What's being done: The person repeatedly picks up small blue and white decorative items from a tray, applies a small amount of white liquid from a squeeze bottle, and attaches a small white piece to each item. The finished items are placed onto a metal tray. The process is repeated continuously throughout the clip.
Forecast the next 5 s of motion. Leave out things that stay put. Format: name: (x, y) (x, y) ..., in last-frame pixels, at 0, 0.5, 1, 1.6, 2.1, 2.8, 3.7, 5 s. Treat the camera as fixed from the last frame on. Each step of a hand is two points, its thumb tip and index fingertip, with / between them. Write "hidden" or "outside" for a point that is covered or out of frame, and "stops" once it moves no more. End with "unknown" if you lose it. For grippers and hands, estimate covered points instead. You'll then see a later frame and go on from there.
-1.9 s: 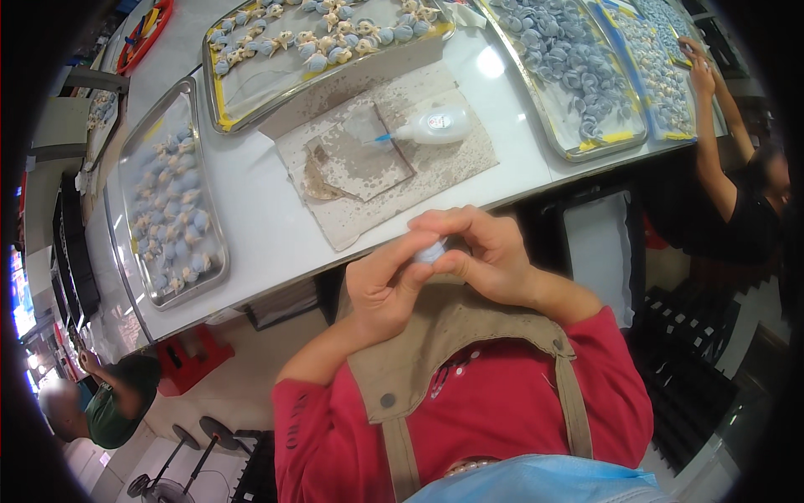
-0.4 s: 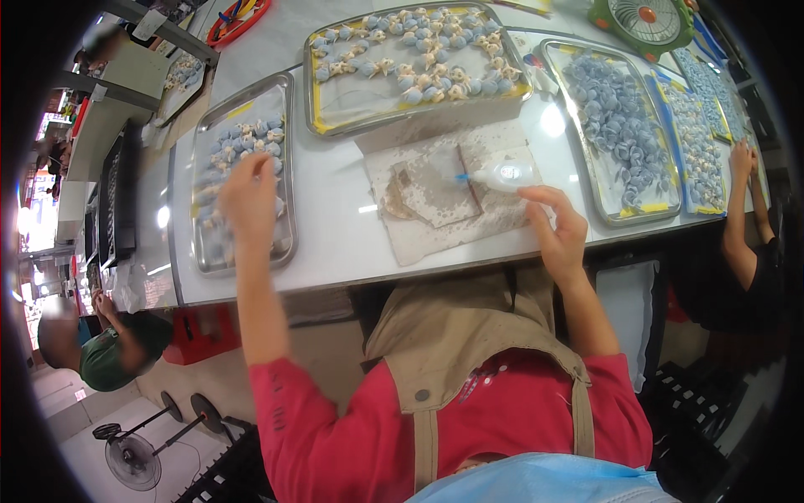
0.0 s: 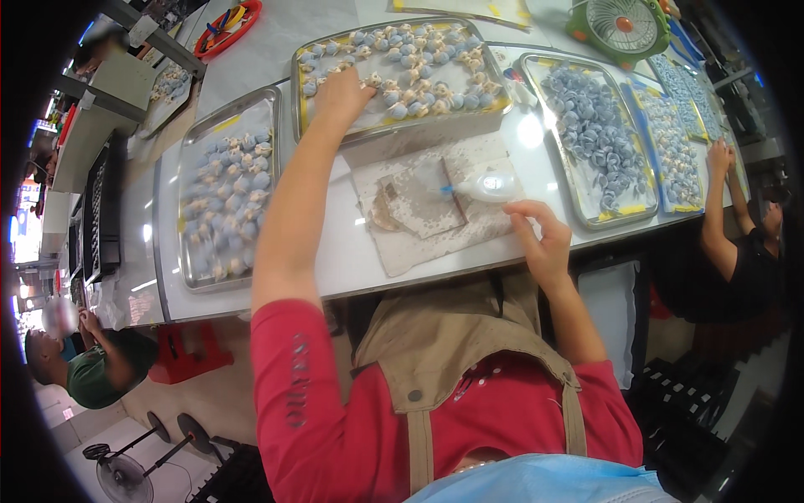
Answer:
white squeeze bottle with blue tip: (487, 187) (484, 191) (532, 252) (520, 272) (525, 268) (515, 212) (498, 189) (498, 189)
small blue and cream figurine head: (368, 84) (391, 186) (450, 265) (448, 271) (450, 268) (443, 264) (461, 258) (461, 273)
small light blue cap piece: hidden hidden hidden hidden hidden hidden (512, 239) (463, 270)
left hand: (368, 89)/(355, 79) (395, 193)/(392, 164) (456, 277)/(451, 250) (458, 286)/(450, 254) (457, 282)/(447, 254) (450, 279)/(439, 249) (469, 282)/(459, 242) (462, 281)/(463, 257)
right hand: (517, 217)/(513, 207) (498, 202)/(507, 177) (530, 255)/(544, 237) (502, 281)/(528, 259) (509, 276)/(535, 256) (514, 211)/(523, 202) (527, 239)/(524, 238) (484, 283)/(481, 272)

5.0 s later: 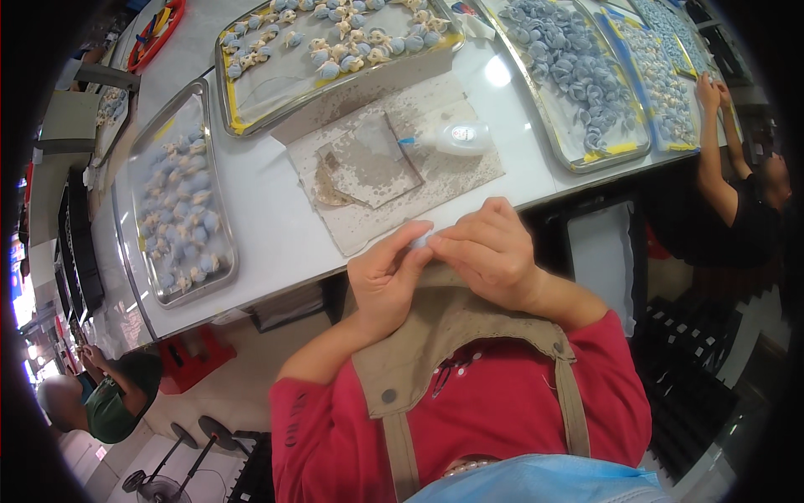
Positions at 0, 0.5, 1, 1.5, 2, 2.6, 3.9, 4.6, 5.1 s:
white squeeze bottle with blue tip: (457, 138) (457, 138) (457, 138) (457, 138) (457, 138) (475, 151) (485, 215) (489, 208) (455, 146)
small blue and cream figurine head: (422, 244) (431, 251) (438, 261) (226, 200) hidden hidden hidden hidden hidden
small light blue cap piece: (425, 240) (431, 252) (438, 262) (226, 200) hidden hidden hidden hidden hidden
small blue and cream figurine head: hidden hidden hidden hidden hidden (397, 198) (401, 224) (399, 220) (408, 225)
left hand: (426, 252)/(423, 224) (430, 273)/(429, 236) (440, 278)/(440, 251) (248, 193)/(230, 181) (279, 53)/(276, 41) (394, 208)/(394, 178) (410, 238)/(399, 201) (402, 233)/(393, 201) (410, 242)/(403, 203)
right hand: (451, 253)/(443, 242) (438, 269)/(411, 223) (444, 277)/(419, 238) (441, 168)/(438, 148) (469, 130)/(471, 113) (468, 165)/(477, 142) (467, 228)/(491, 199) (477, 216)/(496, 192) (496, 125)/(496, 119)

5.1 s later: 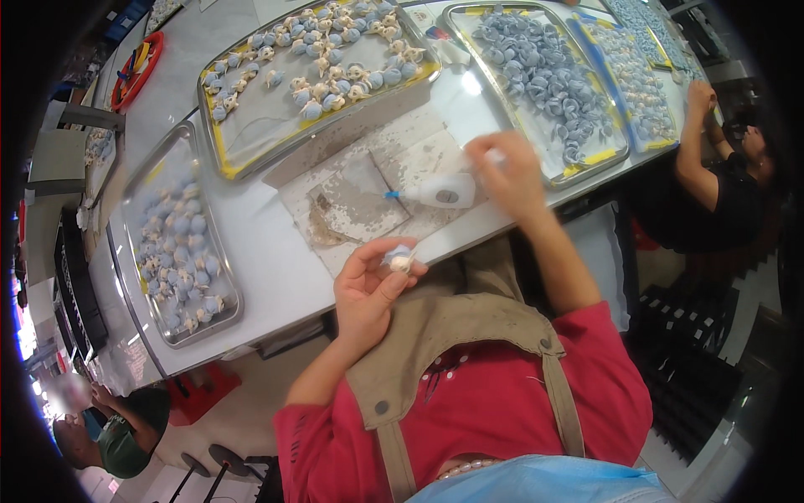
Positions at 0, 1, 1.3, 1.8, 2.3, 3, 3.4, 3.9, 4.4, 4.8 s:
small blue and cream figurine head: (400, 260) (417, 231) (412, 240) (416, 247) (417, 245) (412, 249) (417, 259) (423, 266) (292, 218) hidden
small light blue cap piece: hidden (434, 225) (414, 237) (419, 247) (418, 245) (413, 248) (418, 261) (423, 267) (293, 216) hidden
left hand: (403, 276)/(393, 239) (428, 252)/(413, 210) (422, 255)/(409, 214) (426, 264)/(413, 224) (423, 261)/(413, 223) (419, 263)/(411, 230) (421, 271)/(415, 237) (423, 282)/(425, 254) (301, 228)/(286, 204) (196, 133)/(186, 127)
right hand: (475, 153)/(476, 146) (447, 224)/(454, 216) (435, 248)/(433, 237) (443, 259)/(437, 238) (444, 255)/(437, 240) (438, 251)/(438, 244) (430, 262)/(422, 221) (431, 284)/(407, 245) (426, 236)/(415, 202) (457, 192)/(449, 182)

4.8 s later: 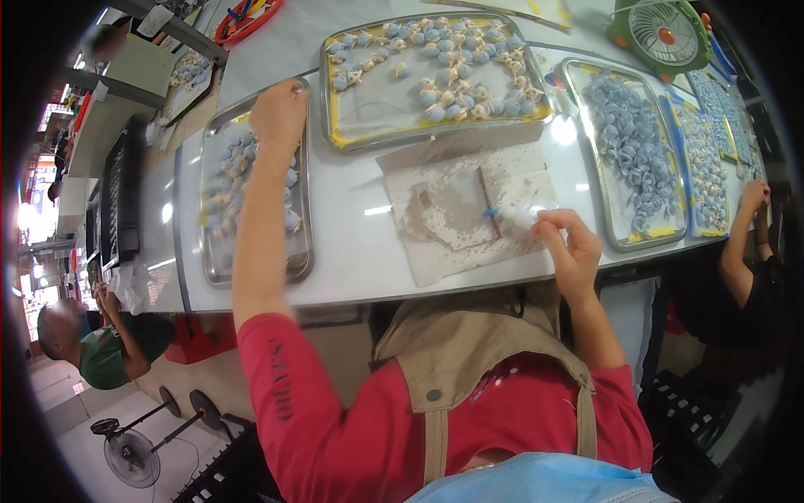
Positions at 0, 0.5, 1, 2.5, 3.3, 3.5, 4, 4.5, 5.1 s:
white squeeze bottle with blue tip: (528, 216) (529, 214) (549, 229) (562, 279) (562, 273) (560, 272) (567, 251) (530, 214) (530, 214)
small blue and cream figurine head: hidden (354, 98) (482, 260) (481, 269) (480, 265) (481, 266) (477, 262) (476, 259) (497, 265)
left hand: (307, 94)/(298, 84) (362, 108)/(354, 88) (477, 268)/(477, 242) (488, 282)/(483, 252) (486, 279)/(480, 250) (487, 278)/(480, 251) (479, 274)/(472, 246) (479, 277)/(471, 243) (498, 279)/(497, 249)
right hand: (544, 228)/(541, 218) (542, 212)/(552, 186) (544, 239)/(552, 223) (547, 286)/(573, 264) (548, 278)/(571, 260) (545, 278)/(568, 260) (561, 249)/(573, 236) (593, 173)/(596, 169) (619, 158)/(618, 156)

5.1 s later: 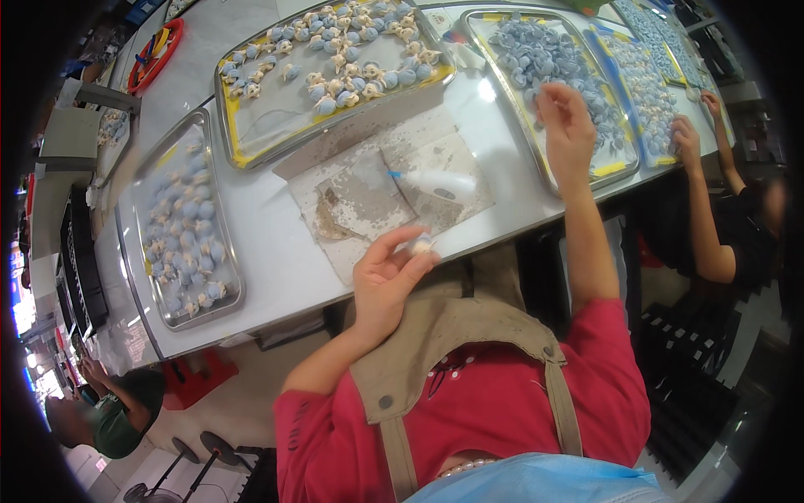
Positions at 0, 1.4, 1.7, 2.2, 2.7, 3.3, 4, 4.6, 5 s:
white squeeze bottle with blue tip: (442, 185) (442, 185) (442, 185) (442, 185) (442, 185) (442, 185) (447, 183) (496, 223) (478, 257)
small blue and cream figurine head: (421, 245) (411, 248) (413, 254) (422, 267) (427, 276) (286, 220) hidden hidden hidden
small light blue cap piece: hidden (415, 244) (415, 252) (422, 268) (427, 277) (286, 219) hidden hidden hidden
small blue and cream figurine head: hidden hidden hidden hidden hidden hidden (259, 75) (391, 246) (398, 257)
left hand: (424, 260)/(417, 229) (417, 260)/(414, 228) (418, 266)/(419, 233) (423, 287)/(425, 246) (427, 289)/(434, 262) (298, 237)/(284, 212) (274, 80)/(259, 72) (401, 262)/(390, 230) (411, 268)/(399, 238)
right hand: (540, 100)/(539, 98) (437, 258)/(430, 246) (435, 261)/(429, 247) (430, 283)/(409, 240) (432, 288)/(414, 253) (439, 230)/(432, 198) (454, 200)/(460, 170) (491, 229)/(497, 206) (461, 269)/(486, 239)

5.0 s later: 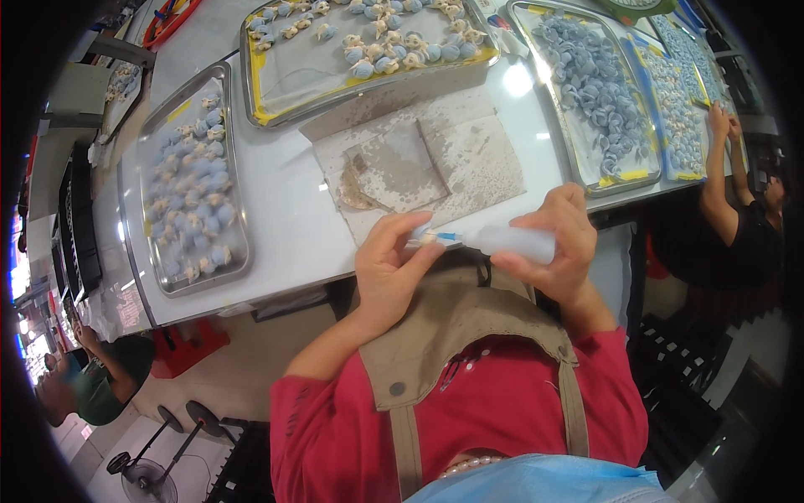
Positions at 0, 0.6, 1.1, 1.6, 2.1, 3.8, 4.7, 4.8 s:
white squeeze bottle with blue tip: (514, 243) (512, 240) (513, 231) (498, 168) (488, 154) stops
small blue and cream figurine head: (425, 235) (422, 236) (425, 232) (420, 229) (431, 233) (438, 226) (440, 231) (440, 234)
left hand: (436, 248)/(428, 215) (434, 249)/(425, 215) (432, 245)/(423, 212) (427, 244)/(418, 211) (438, 249)/(431, 216) (443, 242)/(436, 204) (443, 243)/(443, 211) (443, 245)/(444, 215)
right hand: (494, 253)/(523, 225) (494, 249)/(523, 223) (497, 238)/(522, 217) (498, 168)/(505, 157) (573, 109)/(569, 100) (460, 237)/(459, 223) (462, 250)/(458, 235) (462, 251)/(459, 237)

